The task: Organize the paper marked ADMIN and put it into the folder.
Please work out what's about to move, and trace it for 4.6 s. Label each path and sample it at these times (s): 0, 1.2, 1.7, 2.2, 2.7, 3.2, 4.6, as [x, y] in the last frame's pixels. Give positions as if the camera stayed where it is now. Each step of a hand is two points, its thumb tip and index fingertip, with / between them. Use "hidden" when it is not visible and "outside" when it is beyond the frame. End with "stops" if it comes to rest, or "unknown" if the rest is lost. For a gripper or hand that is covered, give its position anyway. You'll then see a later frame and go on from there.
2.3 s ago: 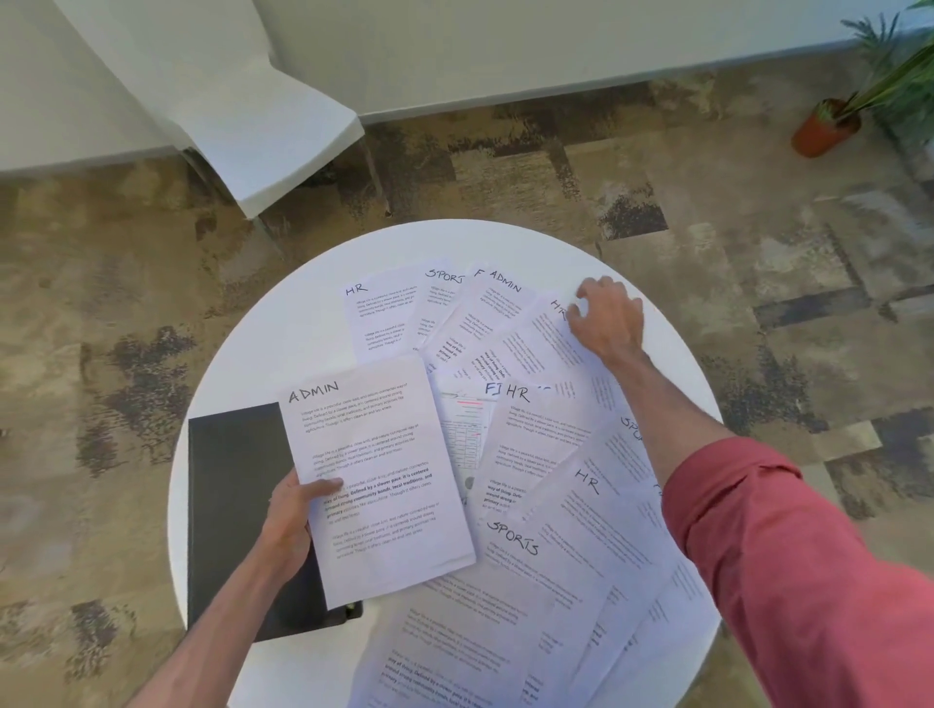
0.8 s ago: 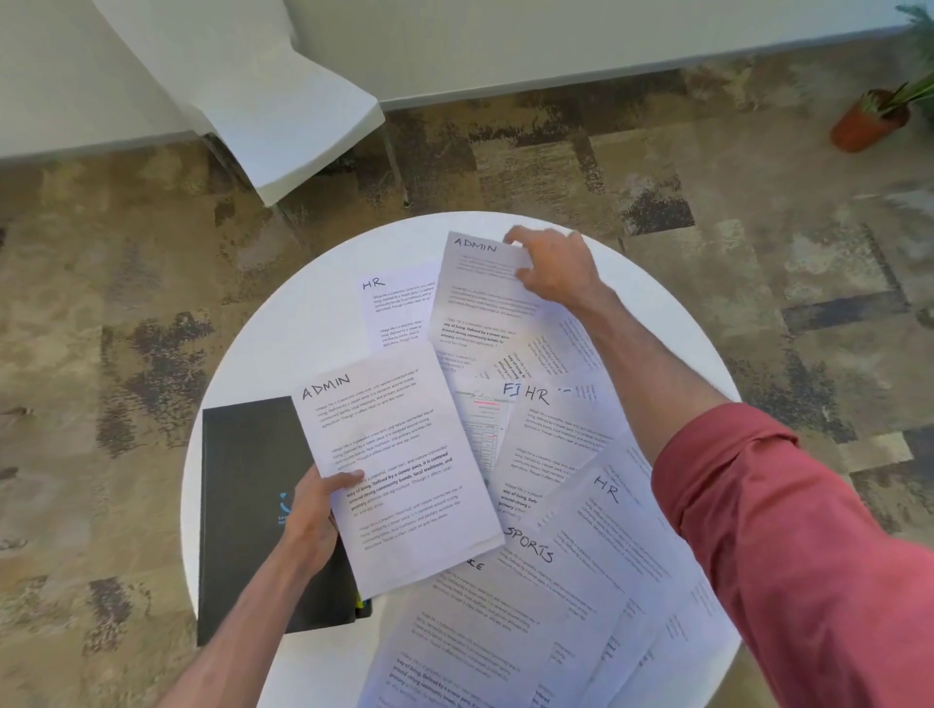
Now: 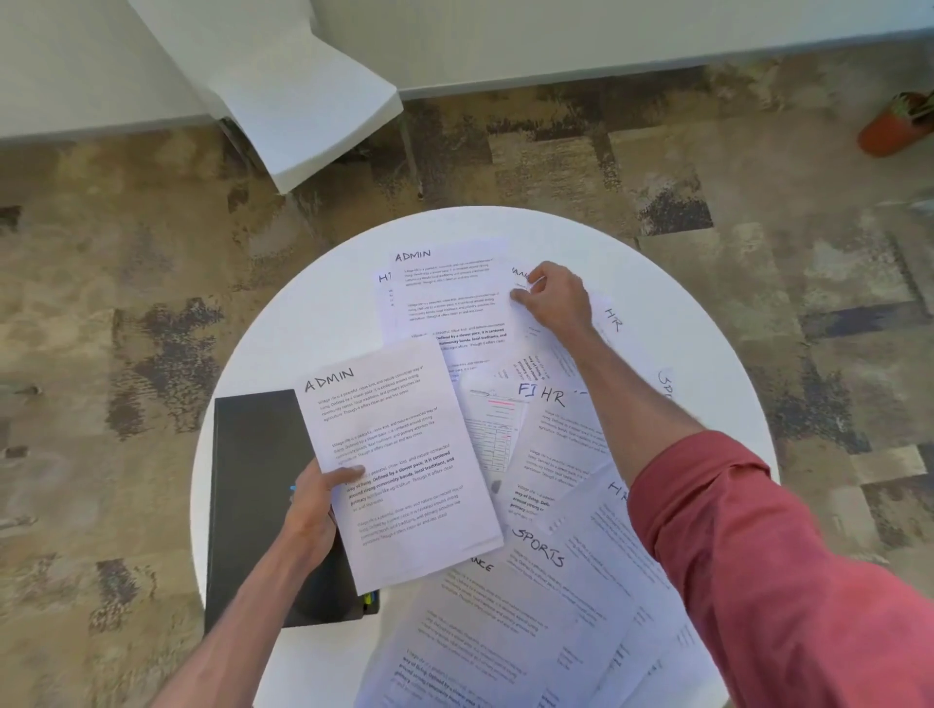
stack of ADMIN papers: [398, 463] [385, 479] [436, 530] [491, 624] [534, 630] [526, 593] [536, 589]
ADMIN sheet: [454, 309] [442, 189] [656, 478] [555, 576] [537, 618] [527, 600] [537, 595]
left hand: [366, 478]/[358, 444] [349, 493]/[343, 458] [394, 548]/[389, 502] [477, 603]/[471, 564] [472, 600]/[477, 579] [461, 574]/[464, 551] [472, 653]/[453, 634]
right hand: [513, 296]/[530, 287] [515, 191]/[508, 203] [721, 460]/[728, 448] [618, 565]/[613, 542] [605, 607]/[588, 577] [595, 590]/[579, 560] [580, 615]/[594, 560]

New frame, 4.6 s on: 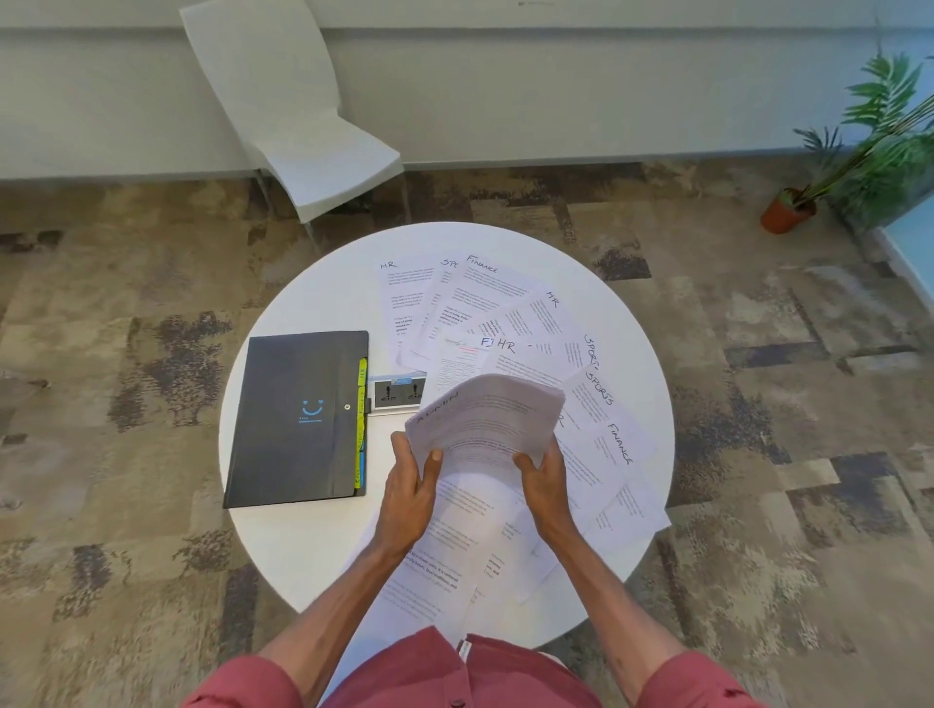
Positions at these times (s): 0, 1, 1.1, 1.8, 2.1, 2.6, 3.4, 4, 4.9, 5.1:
stack of ADMIN papers: [483, 423] [462, 444] [462, 443] [467, 412] [475, 421] [470, 425] [472, 422] [421, 403] [355, 399] [351, 408]
ADMIN sheet: [483, 423] [462, 444] [462, 443] [467, 412] [475, 421] [470, 425] [472, 422] [421, 403] [355, 399] [351, 408]
black expanding folder: [299, 416] [299, 416] [299, 416] [299, 416] [296, 414] [288, 415] [291, 403] [294, 412] [279, 405] [276, 403]
left hand: [438, 448]/[426, 431] [411, 450]/[408, 449] [406, 443]/[404, 449] [358, 433]/[331, 398] [353, 438]/[337, 400] [306, 419]/[307, 415] [289, 447]/[282, 391] [284, 444]/[321, 401] [300, 431]/[309, 388] [303, 428]/[309, 385]
right hand: [515, 459]/[526, 422] [502, 427]/[496, 427] [502, 427]/[496, 426] [506, 408]/[501, 404] [514, 416]/[510, 412] [509, 421]/[506, 417] [509, 418]/[506, 413] [462, 396]/[457, 396] [395, 388]/[387, 395] [389, 401]/[394, 413]

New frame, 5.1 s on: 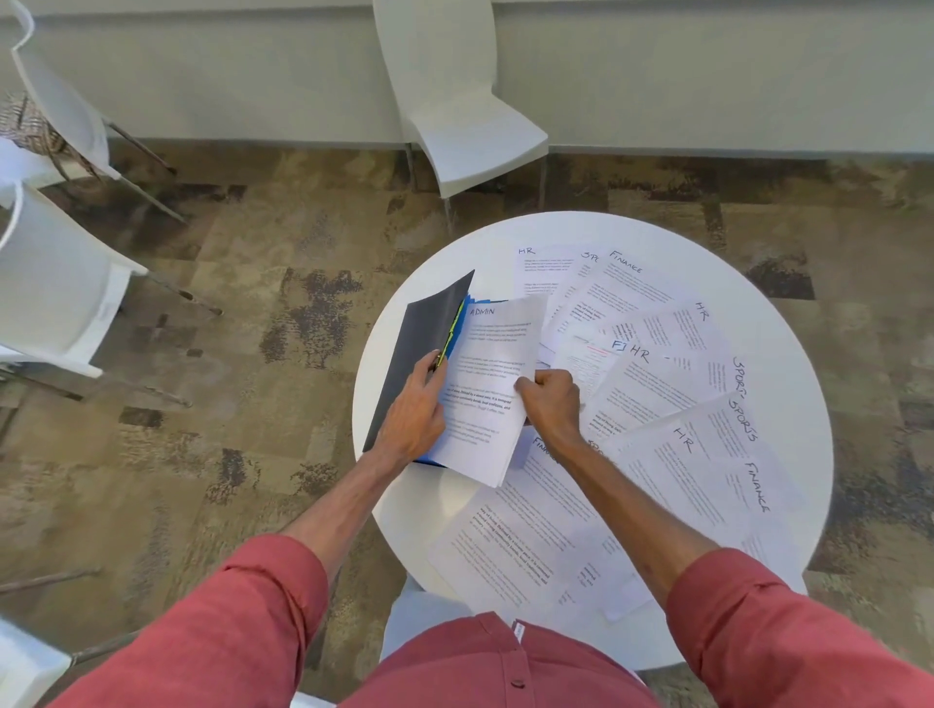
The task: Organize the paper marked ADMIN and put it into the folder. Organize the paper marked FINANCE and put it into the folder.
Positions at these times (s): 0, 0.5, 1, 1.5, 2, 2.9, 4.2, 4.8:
black expanding folder: [416, 371] [440, 375] [449, 379] [440, 374] [429, 382] stops
FINANCE text sheet: [514, 534] [514, 534] [514, 534] [514, 534] [514, 534] [534, 543] [542, 503] [539, 499]
left hand: [435, 398]/[446, 359] [443, 407]/[460, 360] [457, 407]/[465, 359] [462, 417]/[469, 367] [470, 451]/[477, 414] [509, 529]/[520, 468] [505, 474]/[508, 463] [502, 470]/[506, 458]
right hand: [521, 390]/[522, 403] [497, 379]/[496, 388] [493, 385]/[496, 398] [503, 385]/[497, 392] [639, 470]/[630, 470] [600, 527]/[611, 505] [628, 534]/[652, 500] [655, 506]/[699, 482]

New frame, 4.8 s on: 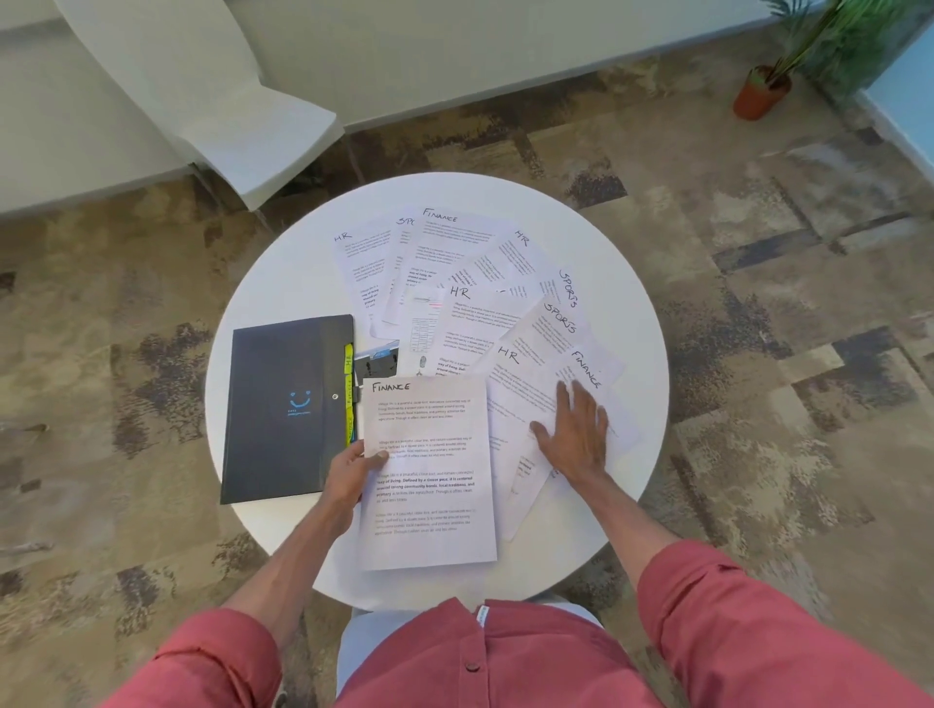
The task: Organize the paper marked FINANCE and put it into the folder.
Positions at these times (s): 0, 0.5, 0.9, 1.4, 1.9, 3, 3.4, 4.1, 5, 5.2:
FINANCE text sheet: [429, 470] [410, 459] [409, 456] [383, 445] [384, 439] [421, 461] [429, 457] [444, 453] [453, 436] [428, 451]
FINANCE text sheet: [598, 401] [598, 401] [598, 401] [598, 401] [598, 401] [554, 436] [546, 428] [539, 398] [522, 382] [484, 399]
HR sheet: [515, 409] [508, 407] [503, 412] [477, 458] [486, 459] stops
SPORTS sheet: hidden hidden [469, 502] [435, 558] stops
SPORTS sheet: [544, 337] [544, 337] [544, 337] [544, 337] [518, 366] [547, 347] stops
left hand: [387, 459]/[388, 446] [367, 456]/[371, 439] [366, 454]/[370, 438] [343, 449]/[345, 427] [344, 445]/[347, 424] [376, 466]/[381, 443] [385, 457]/[388, 436] [399, 453]/[402, 436] [411, 435]/[412, 413] [418, 425]/[419, 402]
right hand: [536, 427]/[564, 389] [518, 422]/[556, 385] [531, 414]/[549, 385] [491, 375]/[480, 374] [518, 375]/[513, 354] [575, 432]/[616, 425] [565, 414]/[604, 394] [561, 412]/[568, 404] [563, 384]/[565, 384] [530, 401]/[534, 403]

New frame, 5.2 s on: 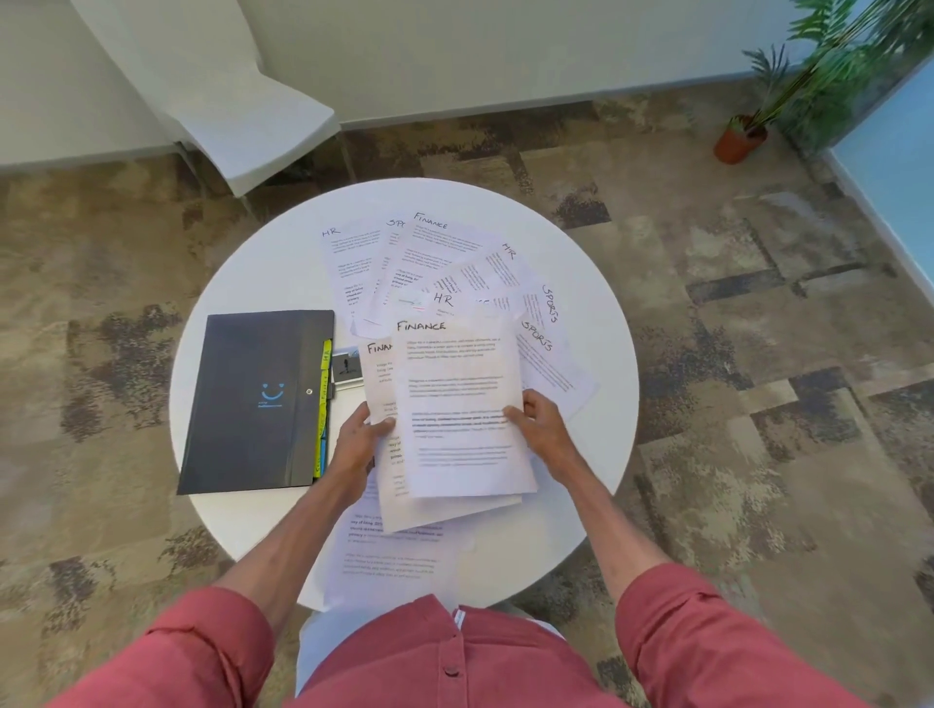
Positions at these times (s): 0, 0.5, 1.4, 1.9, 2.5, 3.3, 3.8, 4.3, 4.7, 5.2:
FINANCE text sheet: [401, 453] [432, 442] [367, 423] [372, 420] [356, 418] [350, 408] [352, 408] [368, 410] [364, 410] [365, 393]
FINANCE text sheet: [461, 404] [432, 429] [372, 409] [377, 408] [360, 406] [354, 395] [355, 396] [371, 400] [368, 401] [370, 385]
FINANCE form with fingerprints: [412, 305] [412, 305] [412, 305] [412, 305] [412, 305] [440, 321] [432, 320] [432, 309] [431, 290] [450, 174]
SPORTS sheet: [547, 372] [547, 372] [512, 360] [502, 372] [529, 408] [520, 447] stops
HR sheet: [467, 304] [467, 304] [467, 304] [460, 314] [476, 337] [490, 347] stops
left hand: [393, 426]/[395, 403] [387, 431]/[381, 410] [323, 423]/[320, 400] [328, 421]/[325, 397] [318, 425]/[313, 406] [313, 418]/[308, 397] [313, 417]/[309, 396] [329, 418]/[325, 398] [323, 424]/[321, 399] [326, 410]/[322, 383]
right hand: [506, 411]/[510, 413] [498, 404]/[508, 393] [534, 353]/[533, 332] [508, 336]/[509, 330] [540, 369]/[545, 359] [478, 321]/[494, 303] [472, 316]/[480, 312] [468, 329]/[465, 320] [476, 300]/[483, 303] [505, 197]/[499, 195]

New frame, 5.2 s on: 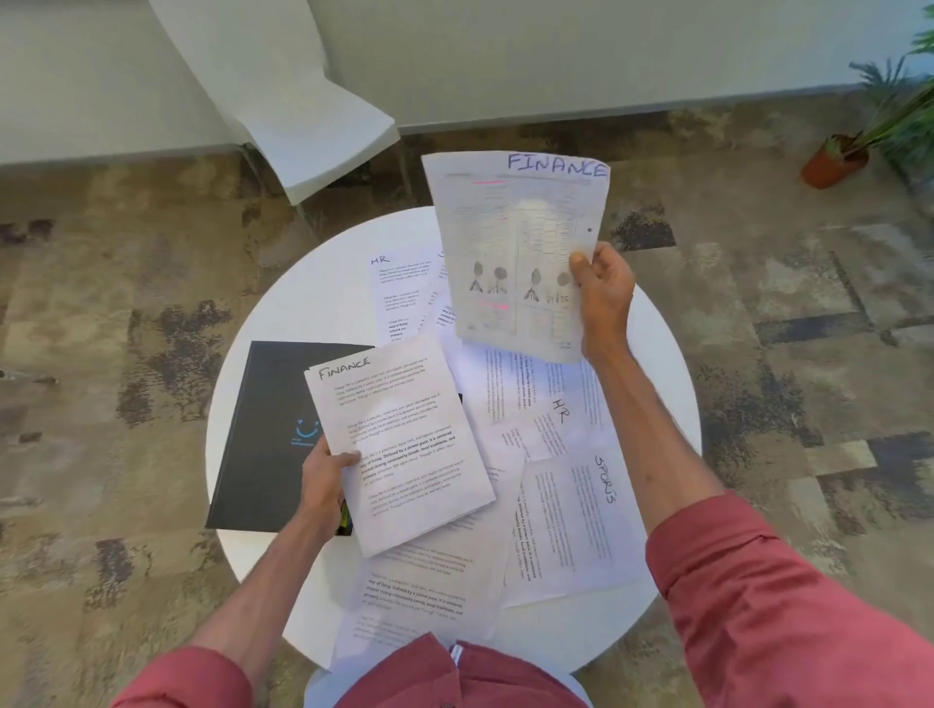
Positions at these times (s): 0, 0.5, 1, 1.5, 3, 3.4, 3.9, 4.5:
FINANCE text sheet: [400, 447] [394, 456] [421, 464] [398, 455] [392, 451] [385, 423] [406, 421] [396, 421]
FINANCE text sheet: [406, 442] [405, 448] [425, 460] [402, 453] [396, 449] [388, 421] [409, 419] [399, 418]
FINANCE form with fingerprints: [518, 255] [456, 456] [441, 465] [412, 437] [410, 428] [404, 397] [425, 386] [413, 386]
HR sheet: [542, 318] [542, 318] [542, 318] [525, 314] [548, 374] [576, 356] stops
SPORTS sheet: [540, 382] [540, 382] [540, 382] [540, 371] [568, 417] [530, 404] stops
left hand: [358, 463]/[356, 432] [387, 458]/[379, 427] [387, 459]/[385, 435] [360, 453]/[357, 428] [361, 453]/[356, 430] [351, 422]/[349, 401] [371, 416]/[370, 394] [360, 417]/[360, 395]
right hand: [573, 259]/[567, 257] [500, 402]/[503, 404] [472, 418]/[476, 414] [529, 365]/[547, 331] [536, 369]/[538, 350] [502, 336]/[544, 292] [498, 341]/[519, 304] [498, 330]/[536, 291]

